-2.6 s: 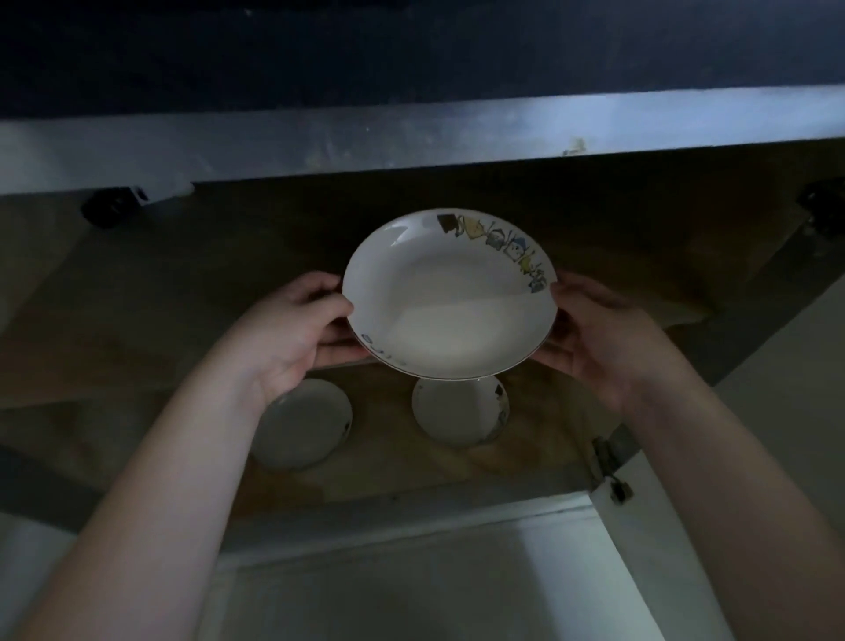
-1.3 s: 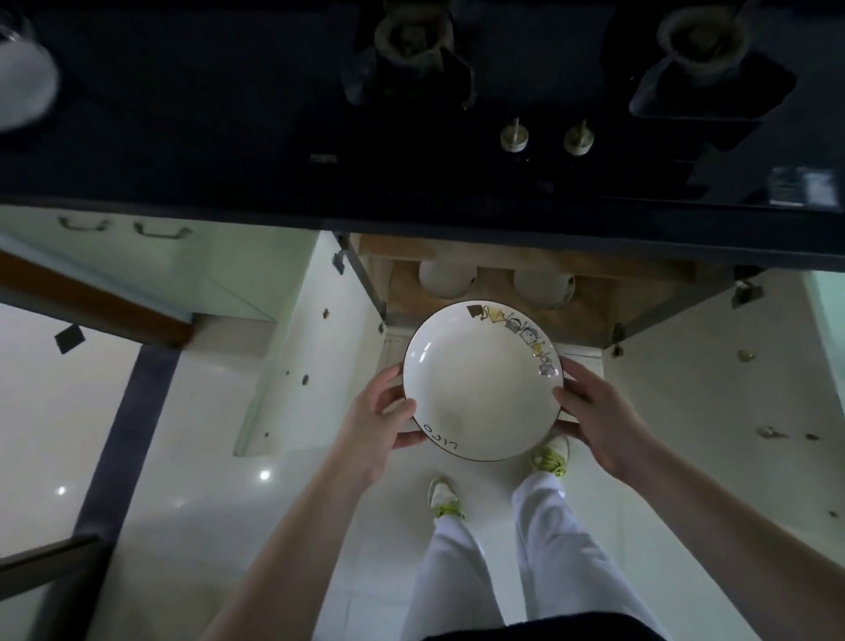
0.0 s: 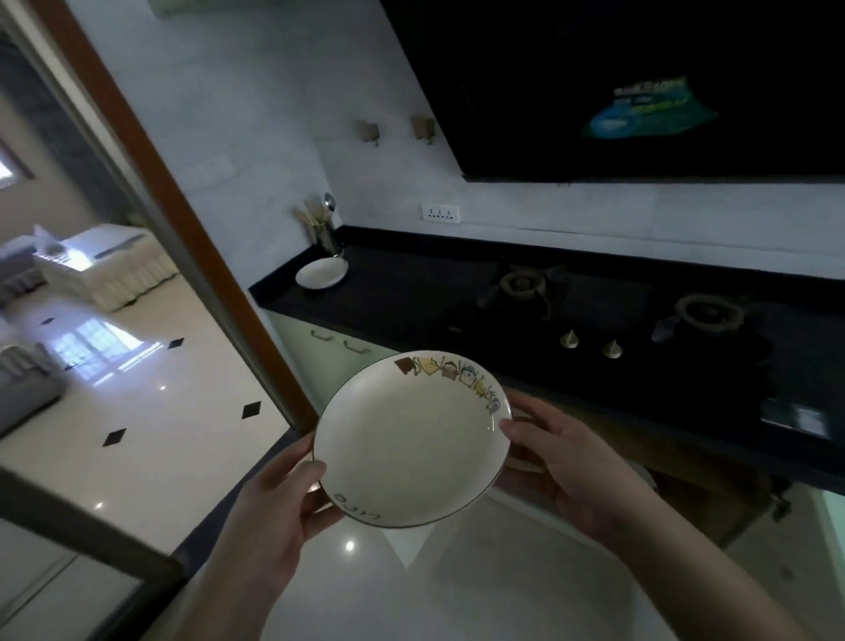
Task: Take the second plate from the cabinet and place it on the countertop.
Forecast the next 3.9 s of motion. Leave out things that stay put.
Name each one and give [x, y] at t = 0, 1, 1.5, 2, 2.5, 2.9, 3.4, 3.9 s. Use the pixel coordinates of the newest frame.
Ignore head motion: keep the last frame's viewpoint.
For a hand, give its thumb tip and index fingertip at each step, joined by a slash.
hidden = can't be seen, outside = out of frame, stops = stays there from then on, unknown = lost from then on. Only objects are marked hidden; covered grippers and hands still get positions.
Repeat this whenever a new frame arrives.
white plate with cartoon cat rim: [412, 437] [136, 352] [184, 281] [173, 263] [222, 242] [282, 246] [324, 255] [354, 271]
left hand: [326, 469]/[336, 433] [48, 383]/[53, 359] [119, 302]/[124, 285] [123, 280]/[126, 267] [189, 255]/[193, 244] [252, 251]/[261, 243] [301, 262]/[305, 247] [332, 268]/[342, 260]
right hand: [499, 423]/[492, 392] [216, 328]/[207, 314] [244, 264]/[234, 252] [219, 248]/[215, 238] [253, 234]/[253, 225] [310, 246]/[311, 235] [346, 259]/[350, 247] [369, 278]/[380, 273]

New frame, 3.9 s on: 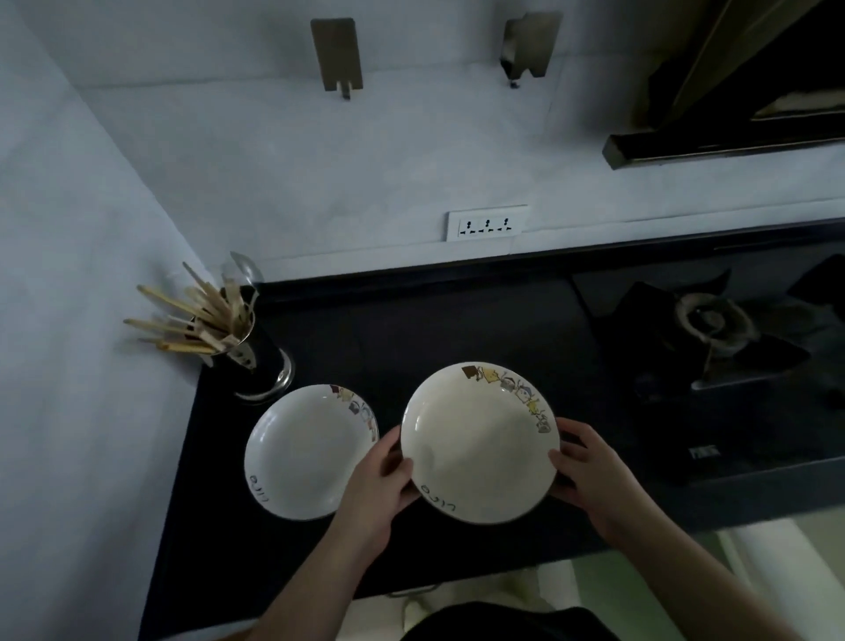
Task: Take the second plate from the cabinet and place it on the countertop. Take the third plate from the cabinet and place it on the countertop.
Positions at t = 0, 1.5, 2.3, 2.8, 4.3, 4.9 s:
white plate with cartoon cat rim: [479, 443] [516, 413] [520, 418] [519, 416] [537, 418] [537, 418]
left hand: [413, 459]/[414, 423] [467, 430]/[449, 407] [474, 435]/[454, 413] [467, 433]/[447, 419] outside/[729, 639] outside
right hand: [545, 449]/[548, 422] [553, 422]/[562, 398] [560, 426]/[566, 404] [568, 418]/[577, 404] outside outside

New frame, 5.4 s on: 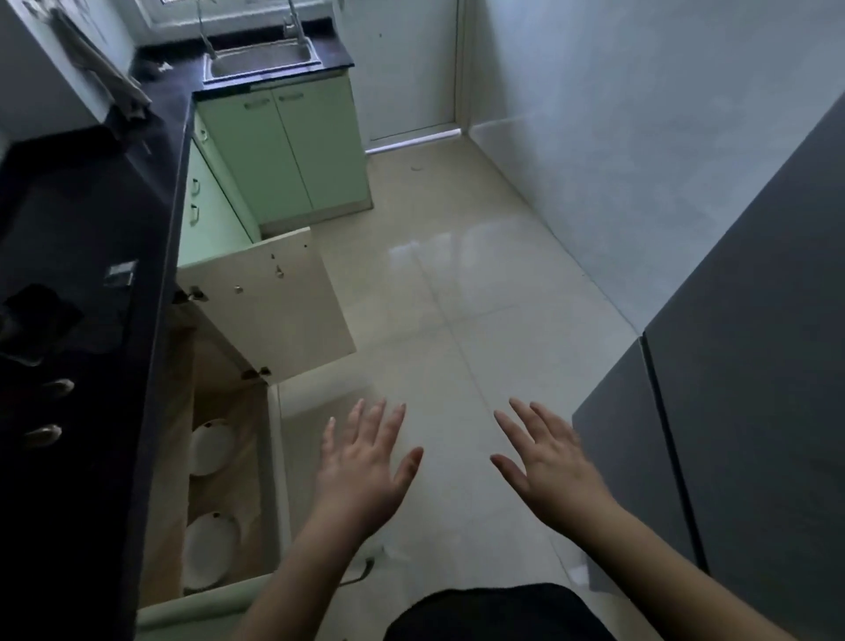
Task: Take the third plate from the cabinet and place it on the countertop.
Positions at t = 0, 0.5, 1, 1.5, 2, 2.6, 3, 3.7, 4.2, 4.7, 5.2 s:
left hand: [414, 444]/[397, 395] [476, 346]/[452, 315] [404, 325]/[374, 305] [302, 299]/[272, 290] [248, 310]/[218, 309] [243, 336]/[208, 361] [266, 381]/[228, 409] [228, 421]/[195, 444] [237, 461]/[221, 487] [252, 509]/[231, 525] [247, 541]/[232, 553]
right hand: [495, 449]/[498, 402] [517, 342]/[515, 310] [450, 307]/[438, 284] [334, 263]/[320, 255] [268, 258]/[247, 252] [231, 283]/[204, 291] [247, 334]/[214, 346] [222, 393]/[194, 410] [232, 463]/[210, 475] [246, 497]/[225, 507] [234, 509]/[212, 513]

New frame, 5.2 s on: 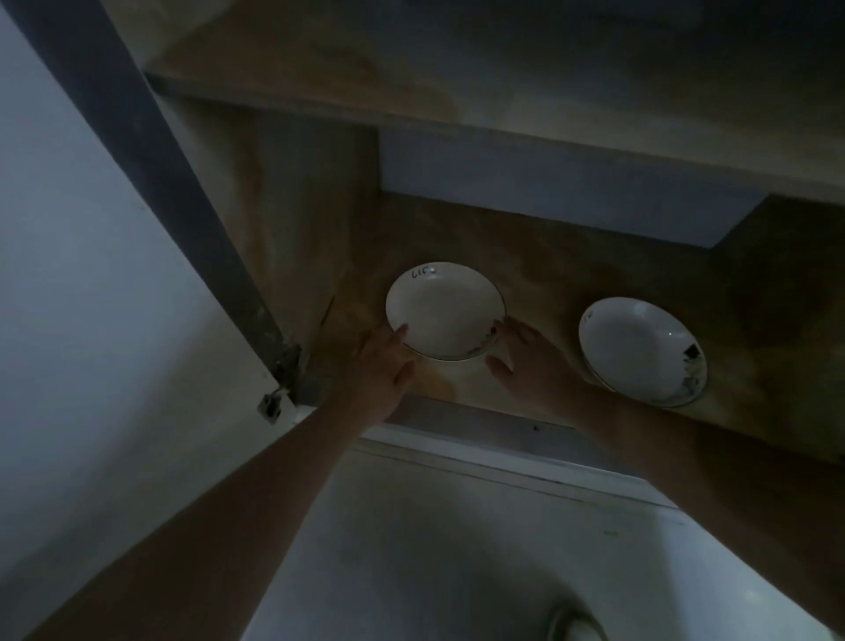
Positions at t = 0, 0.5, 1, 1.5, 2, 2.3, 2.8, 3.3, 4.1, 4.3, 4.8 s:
white plate with cartoon cat rim: [445, 311] [445, 311] [445, 311] [445, 315] [443, 326] [446, 339] [454, 348] [447, 360] [473, 525] outside hidden
left hand: [407, 362]/[406, 333] [363, 314]/[388, 325] [355, 318]/[387, 330] [369, 317]/[387, 319] [364, 306]/[391, 319] [369, 308]/[397, 327] [385, 327]/[398, 334] [385, 371]/[384, 344] [325, 588]/[326, 497] outside unknown
right hand: [487, 354]/[497, 316] [512, 326]/[498, 322] [515, 318]/[501, 317] [520, 306]/[495, 316] [525, 310]/[490, 326] [528, 313]/[497, 331] [510, 337]/[505, 336] [511, 360]/[508, 347] [607, 515]/[578, 451] outside/[648, 557] unknown

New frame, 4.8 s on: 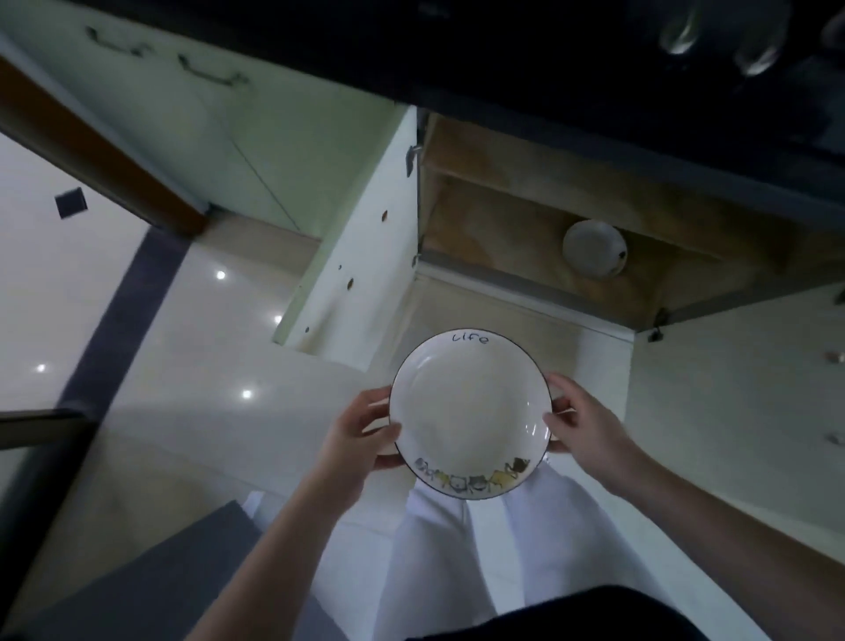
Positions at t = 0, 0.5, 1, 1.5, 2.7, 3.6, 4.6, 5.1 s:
white plate with cartoon cat rim: [470, 414] [573, 528] outside outside outside outside outside outside
left hand: [397, 429]/[401, 396] [464, 533]/[481, 489] outside outside outside outside outside outside
right hand: [544, 416]/[532, 379] [674, 538]/[665, 488] outside outside outside outside outside outside

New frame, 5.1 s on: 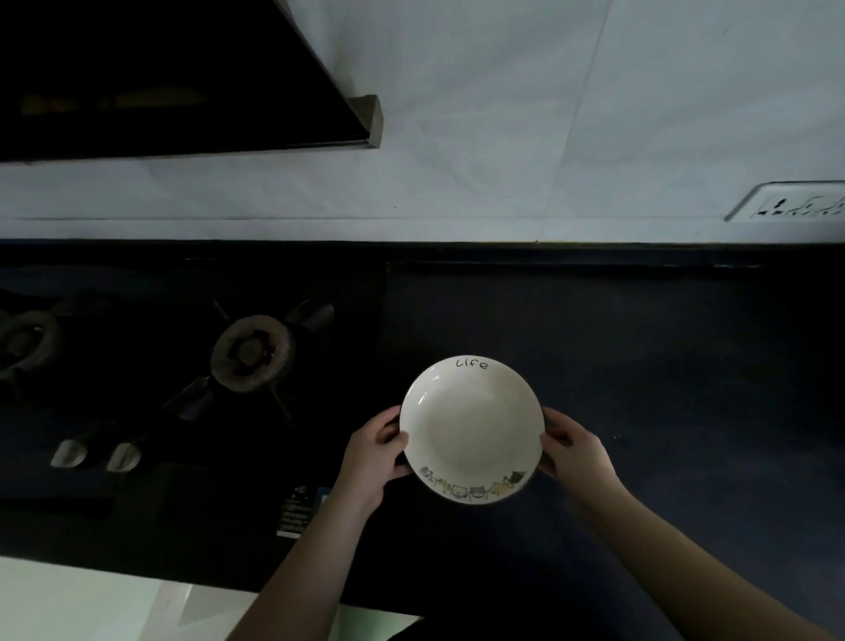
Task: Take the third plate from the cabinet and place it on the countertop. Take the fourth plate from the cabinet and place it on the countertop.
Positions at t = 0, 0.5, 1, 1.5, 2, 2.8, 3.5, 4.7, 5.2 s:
left hand: [408, 431]/[402, 403] [411, 423]/[408, 394] [407, 417]/[403, 391] [386, 418]/[387, 413] outside/[454, 593] outside unknown
right hand: [537, 432]/[533, 408] [536, 423]/[532, 401] [531, 419]/[526, 395] [567, 465]/[570, 451] outside/[594, 583] outside outside outside outside

